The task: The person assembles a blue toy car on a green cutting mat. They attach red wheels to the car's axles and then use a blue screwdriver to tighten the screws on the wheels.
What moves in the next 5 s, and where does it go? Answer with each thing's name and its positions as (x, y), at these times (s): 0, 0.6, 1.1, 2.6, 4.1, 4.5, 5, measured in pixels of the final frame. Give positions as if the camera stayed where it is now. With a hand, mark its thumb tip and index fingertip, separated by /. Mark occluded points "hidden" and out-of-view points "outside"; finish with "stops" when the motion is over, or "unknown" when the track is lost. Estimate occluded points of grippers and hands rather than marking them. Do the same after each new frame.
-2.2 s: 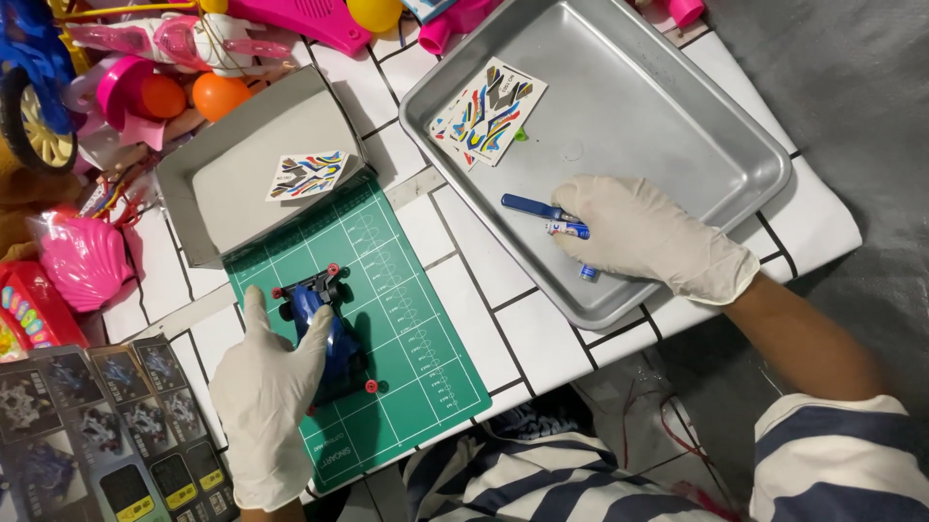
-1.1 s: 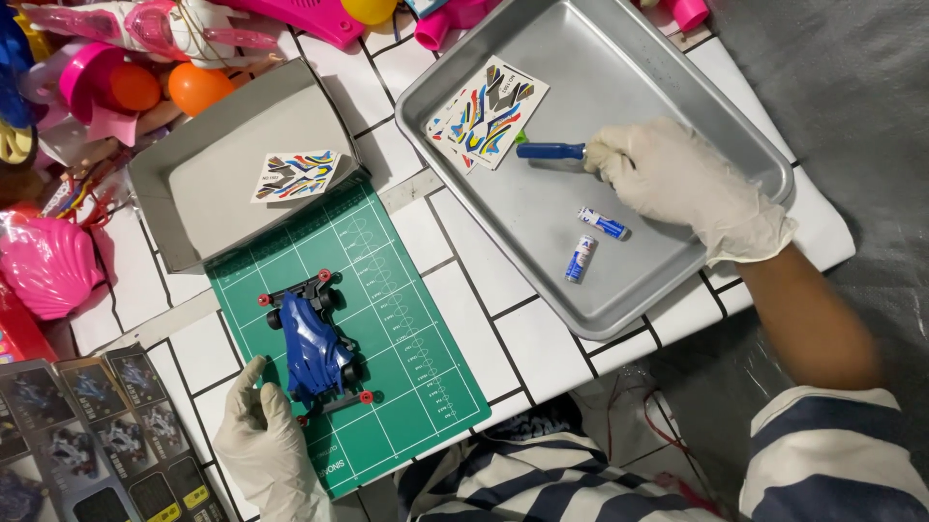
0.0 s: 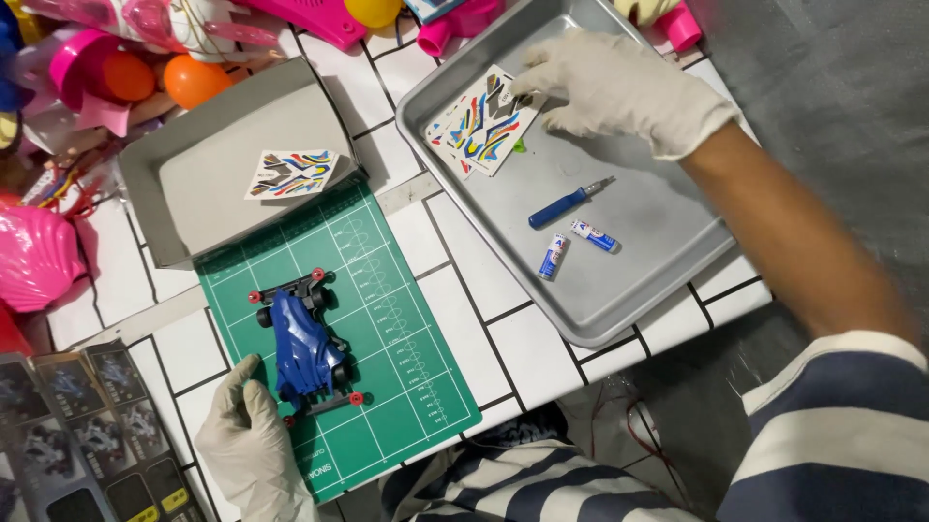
blue toy car with red rollers: (303, 345) (303, 345) (303, 345) (340, 339) (340, 328) stops
colorful sticker sheet: (492, 119) (458, 93) (460, 106) (440, 143) stops
left hand: (248, 376)/(249, 360) (252, 381)/(252, 362) (252, 383)/(249, 364) (331, 389)/(337, 356) (364, 377)/(335, 342) stops
right hand: (548, 124)/(506, 96) (518, 71)/(527, 85) (496, 110)/(518, 93) (396, 380)/(396, 369) (404, 328)/(416, 336) (403, 328)/(414, 337) (401, 328)/(406, 345)

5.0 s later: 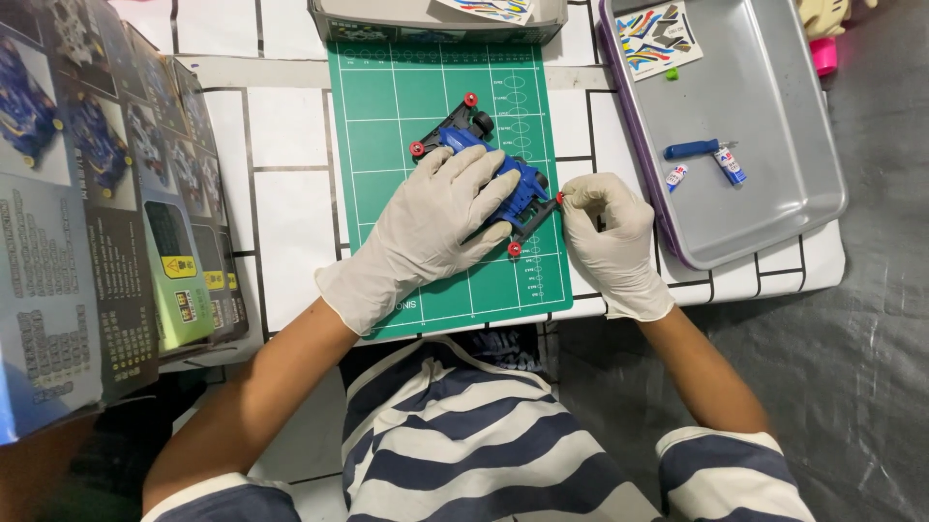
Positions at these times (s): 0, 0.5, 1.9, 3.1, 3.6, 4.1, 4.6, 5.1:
blue toy car with red rollers: (488, 173) (488, 173) (488, 172) (489, 171) (477, 169) (491, 165) (480, 166) (459, 173)
blue screwdriver: (700, 148) (700, 148) (700, 148) (700, 148) (700, 148) (707, 131) (716, 111) (588, 93)
left hand: (510, 224)/(523, 171) (511, 224)/(524, 171) (512, 224)/(520, 171) (517, 227)/(513, 159) (455, 163)/(427, 96) (499, 205)/(505, 136) (488, 207)/(487, 141) (500, 229)/(486, 156)
right hand: (562, 191)/(572, 205) (568, 194)/(571, 203) (577, 194)/(569, 192) (559, 191)/(557, 163) (471, 221)/(482, 147) (672, 132)/(641, 97) (729, 125)/(711, 112) (599, 93)/(607, 50)

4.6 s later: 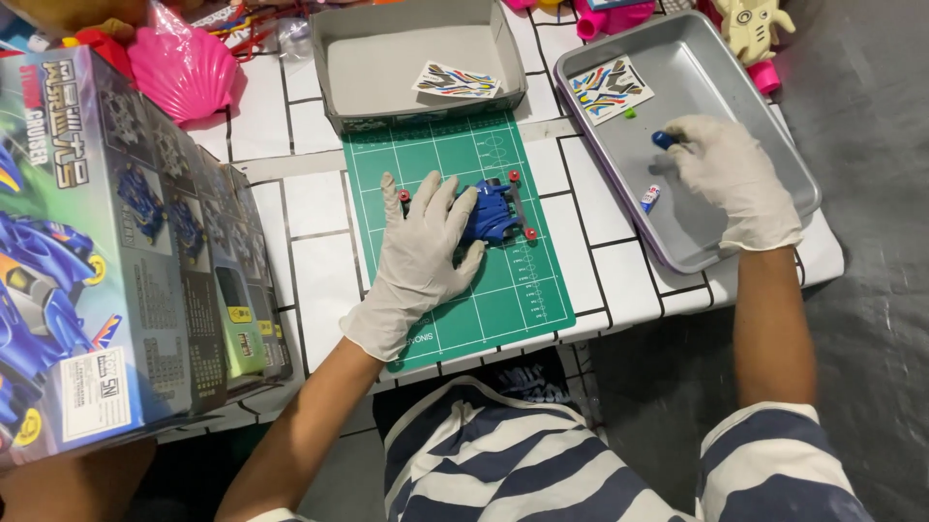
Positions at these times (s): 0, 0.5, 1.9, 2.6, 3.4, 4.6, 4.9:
blue toy car with red rollers: (470, 213) (453, 222) stops
blue screwdriver: (669, 139) (550, 143) (506, 138) (507, 141) (525, 136) (536, 207) (541, 218)
left hand: (480, 245)/(470, 192) (493, 263)/(471, 204) (493, 236)/(476, 204) (493, 237)/(474, 206) (489, 244)/(477, 207) stops
right hand: (678, 148)/(662, 140) (552, 141)/(554, 108) (505, 148)/(516, 99) (498, 154)/(511, 105) (514, 152)/(542, 102) (522, 223)/(554, 179) (517, 228)/(552, 185)

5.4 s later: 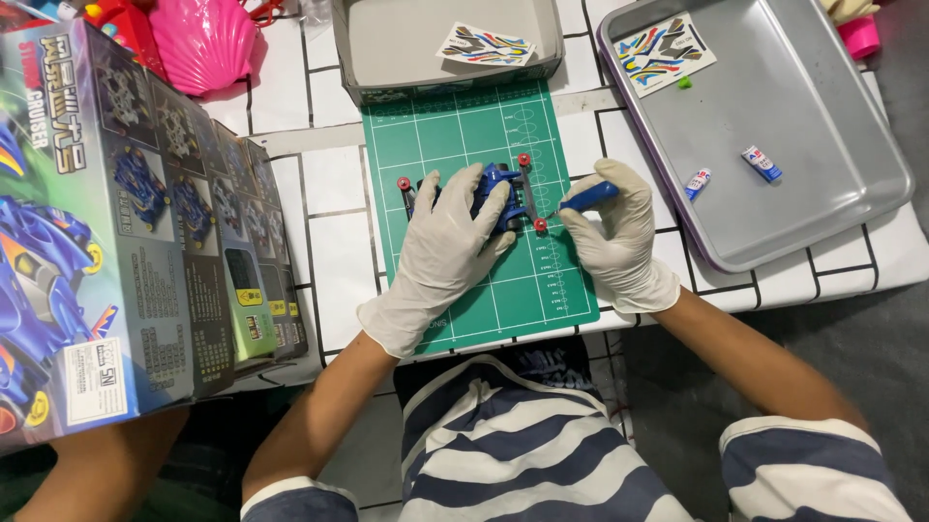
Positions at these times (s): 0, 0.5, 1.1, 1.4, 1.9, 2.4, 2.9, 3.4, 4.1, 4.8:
blue toy car with red rollers: (473, 202) (483, 202) (492, 245) (492, 242) (485, 241) (484, 244) stops
blue screwdriver: (584, 200) (615, 161) (560, 143) (539, 126) (529, 128) (519, 138) (517, 139) (509, 148) (503, 152) (526, 141)
left hand: (510, 229)/(505, 183) (482, 240)/(512, 219) (491, 259)/(475, 217) (496, 265)/(482, 225) (505, 272)/(476, 209) (503, 273)/(477, 218) stops
right hand: (559, 206)/(601, 162) (592, 165)/(648, 113) (547, 154)/(584, 104) (532, 139)/(563, 90) (525, 141)/(555, 82) (517, 148)/(541, 93) (516, 153)/(540, 94) (511, 160)/(527, 101) (488, 166)/(498, 148) (491, 158)/(516, 149)

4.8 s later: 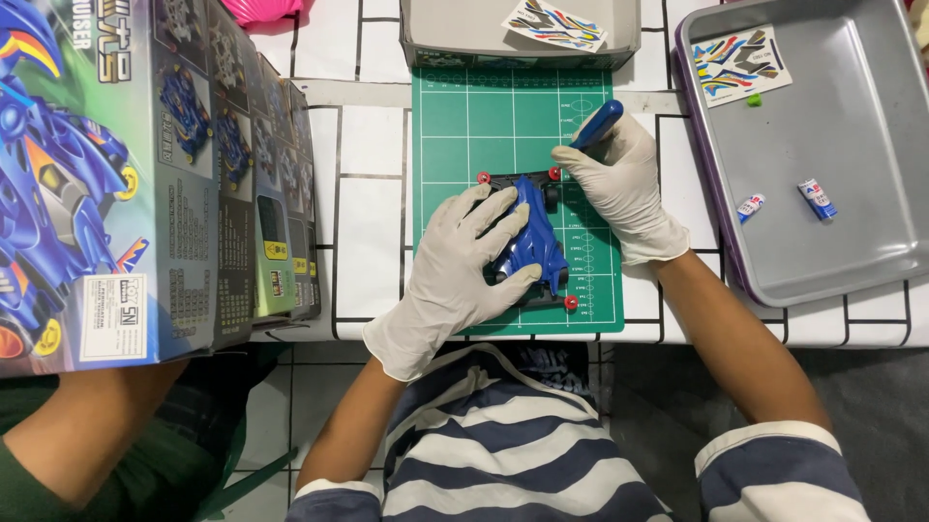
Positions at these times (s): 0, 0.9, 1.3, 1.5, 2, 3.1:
blue screwdriver: (589, 132) (511, 135) (510, 139) (509, 141) (499, 150) (496, 149)
left hand: (540, 270)/(529, 212) (535, 266)/(494, 208) (528, 266)/(506, 206) (525, 266)/(506, 207) (526, 267)/(506, 209) (529, 270)/(512, 216)
right hand: (549, 143)/(576, 139) (486, 143)/(491, 132) (489, 147)/(493, 142) (489, 149)/(494, 144) (470, 158)/(484, 157) (466, 168)/(489, 158)

